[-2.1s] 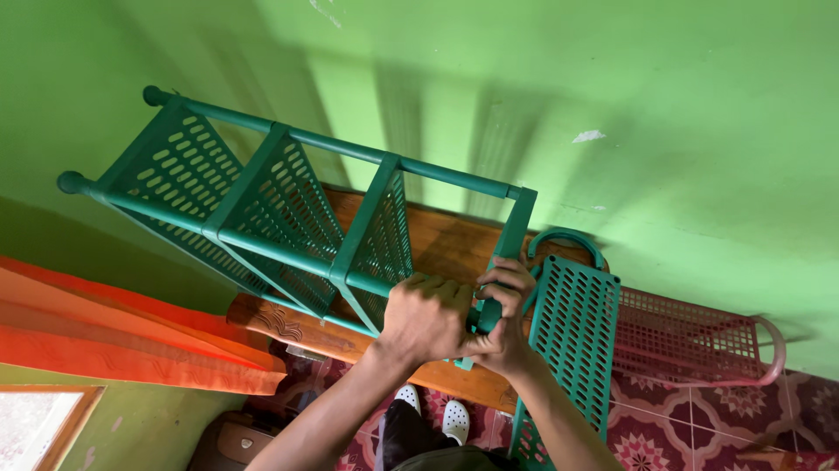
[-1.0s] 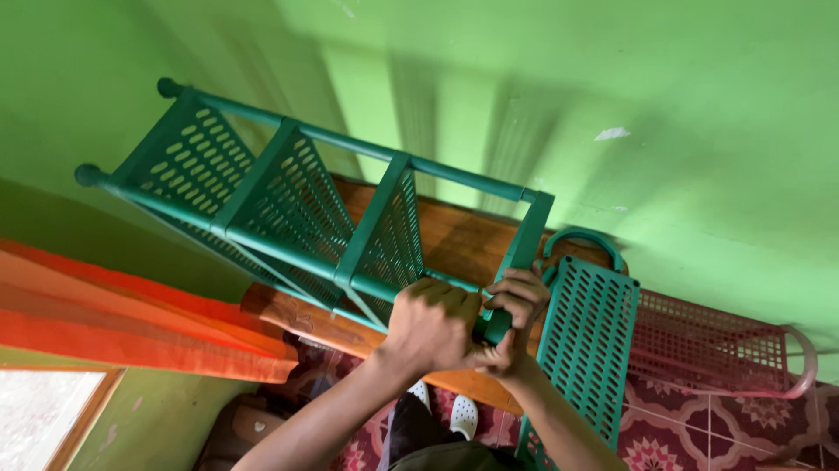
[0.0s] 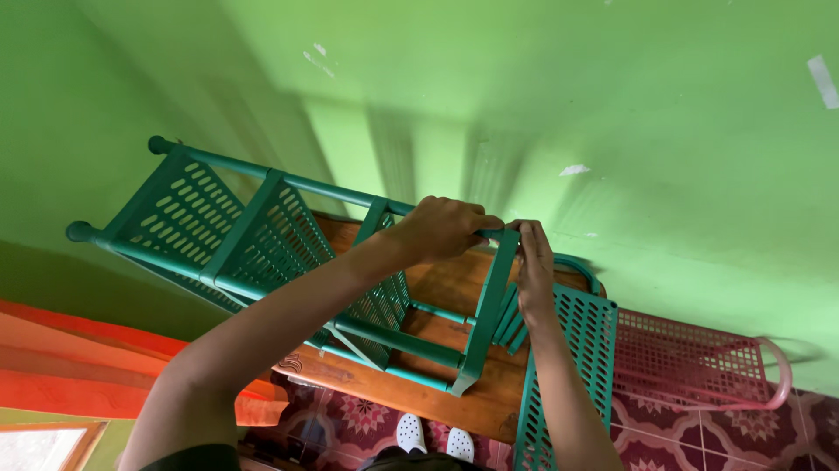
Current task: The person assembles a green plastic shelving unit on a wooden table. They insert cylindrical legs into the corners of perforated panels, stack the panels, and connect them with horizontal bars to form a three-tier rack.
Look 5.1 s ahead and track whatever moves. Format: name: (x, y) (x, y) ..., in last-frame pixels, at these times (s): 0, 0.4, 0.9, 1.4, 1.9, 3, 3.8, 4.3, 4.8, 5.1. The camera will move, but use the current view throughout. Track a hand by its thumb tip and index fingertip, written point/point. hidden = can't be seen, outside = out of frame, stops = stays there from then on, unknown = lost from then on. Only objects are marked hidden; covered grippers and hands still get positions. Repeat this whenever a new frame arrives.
green plastic shelving rack: (302, 266) (300, 260) (303, 253) (302, 250) (297, 251) (290, 253) (331, 263) (342, 308) (336, 309) (330, 301)
left hand: (483, 247)/(497, 229) (497, 247)/(483, 219) (510, 270)/(471, 238) (518, 255)/(502, 211) (463, 370)/(418, 334) (406, 330)/(395, 329) (378, 351)/(373, 340) (385, 382)/(373, 367) (387, 334)/(376, 302) (384, 311)/(380, 293)
right hand: (527, 225)/(508, 229) (514, 202)/(497, 199) (505, 196)/(480, 194) (528, 223)/(521, 207) (495, 319)/(471, 340) (512, 351)/(490, 316) (453, 379)/(474, 357) (467, 422)/(493, 392) (464, 367)/(490, 343) (456, 335)/(481, 320)

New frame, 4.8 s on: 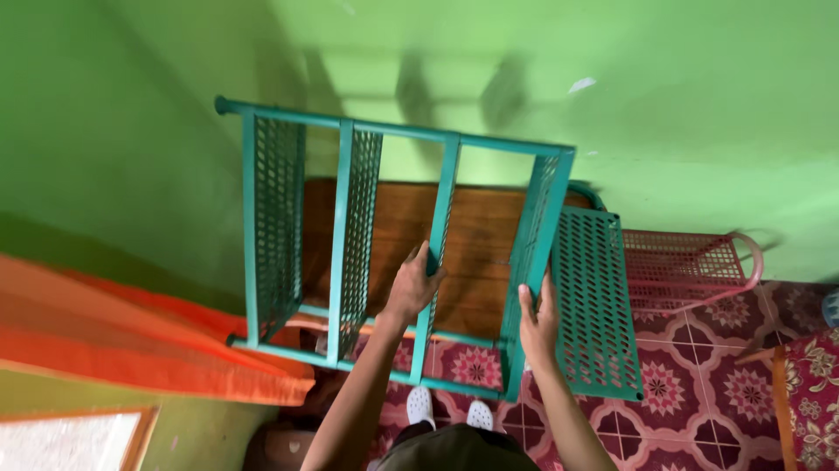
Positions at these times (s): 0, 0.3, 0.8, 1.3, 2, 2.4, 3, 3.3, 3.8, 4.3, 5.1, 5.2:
green plastic shelving rack: (393, 251) (379, 250) (369, 248) (374, 239) (387, 238) (387, 236) (388, 235) (385, 237) (389, 236) (387, 233) (396, 245) (396, 242)
left hand: (442, 269)/(426, 242) (430, 253)/(422, 237) (419, 233)/(414, 228) (422, 239)/(401, 223) (490, 349)/(473, 339) (496, 338)/(472, 327) (510, 345)/(473, 327) (509, 340)/(466, 347) (495, 335)/(458, 313) (420, 325)/(410, 317) (447, 253)/(433, 267) (452, 237)/(435, 253)
right hand: (522, 288)/(543, 264) (505, 265)/(524, 249) (483, 242)/(499, 236) (489, 237)/(502, 227) (490, 288)/(503, 261) (502, 309)/(507, 283) (503, 323)/(501, 303) (505, 322)/(499, 304) (509, 334)/(507, 300) (496, 337)/(511, 298) (548, 321)/(567, 268) (541, 324)/(573, 260)

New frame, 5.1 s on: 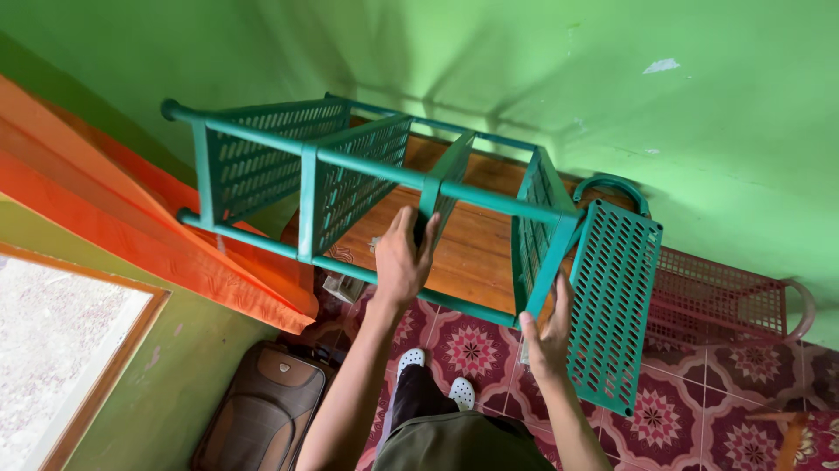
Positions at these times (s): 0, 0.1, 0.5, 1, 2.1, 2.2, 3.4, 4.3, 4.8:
green plastic shelving rack: (387, 196) (387, 193) (385, 157) (369, 116) (370, 86) (372, 81) (401, 56) (380, 83) (373, 100)
left hand: (436, 218)/(418, 229) (444, 202)/(423, 214) (459, 158)/(426, 146) (496, 219)/(481, 212) (543, 197)/(489, 162) (545, 194)/(488, 162) (552, 199)/(493, 162) (436, 175)/(385, 149) (416, 184)/(411, 173)
right hand: (520, 315)/(558, 268) (513, 316)/(565, 260) (508, 263)/(562, 217) (518, 216)/(555, 185) (496, 188)/(545, 153) (494, 186)/(540, 145) (575, 116)/(546, 157) (568, 116)/(541, 156) (502, 218)/(535, 183)

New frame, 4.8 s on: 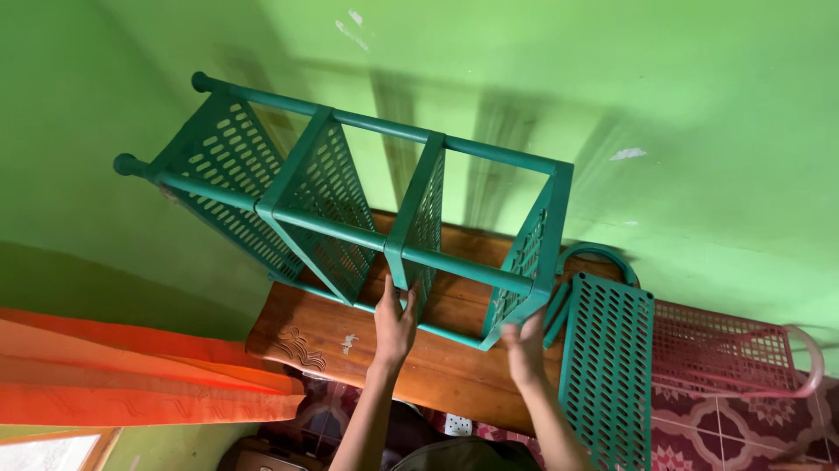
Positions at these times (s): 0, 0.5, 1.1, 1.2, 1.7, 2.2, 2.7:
green plastic shelving rack: (361, 212) (357, 207) (284, 202) (281, 207) (275, 203) stops
left hand: (413, 285)/(407, 273) (412, 282)/(402, 264) (350, 267)/(336, 250) (347, 269)/(334, 260) (451, 346)/(448, 347) (519, 330)/(510, 320) (531, 322)/(519, 309)
right hand: (507, 323)/(534, 275) (484, 320)/(507, 294) (420, 306)/(451, 266) (417, 305)/(448, 265) (463, 320)/(467, 313) (542, 346)/(543, 343) (571, 358)/(570, 356)

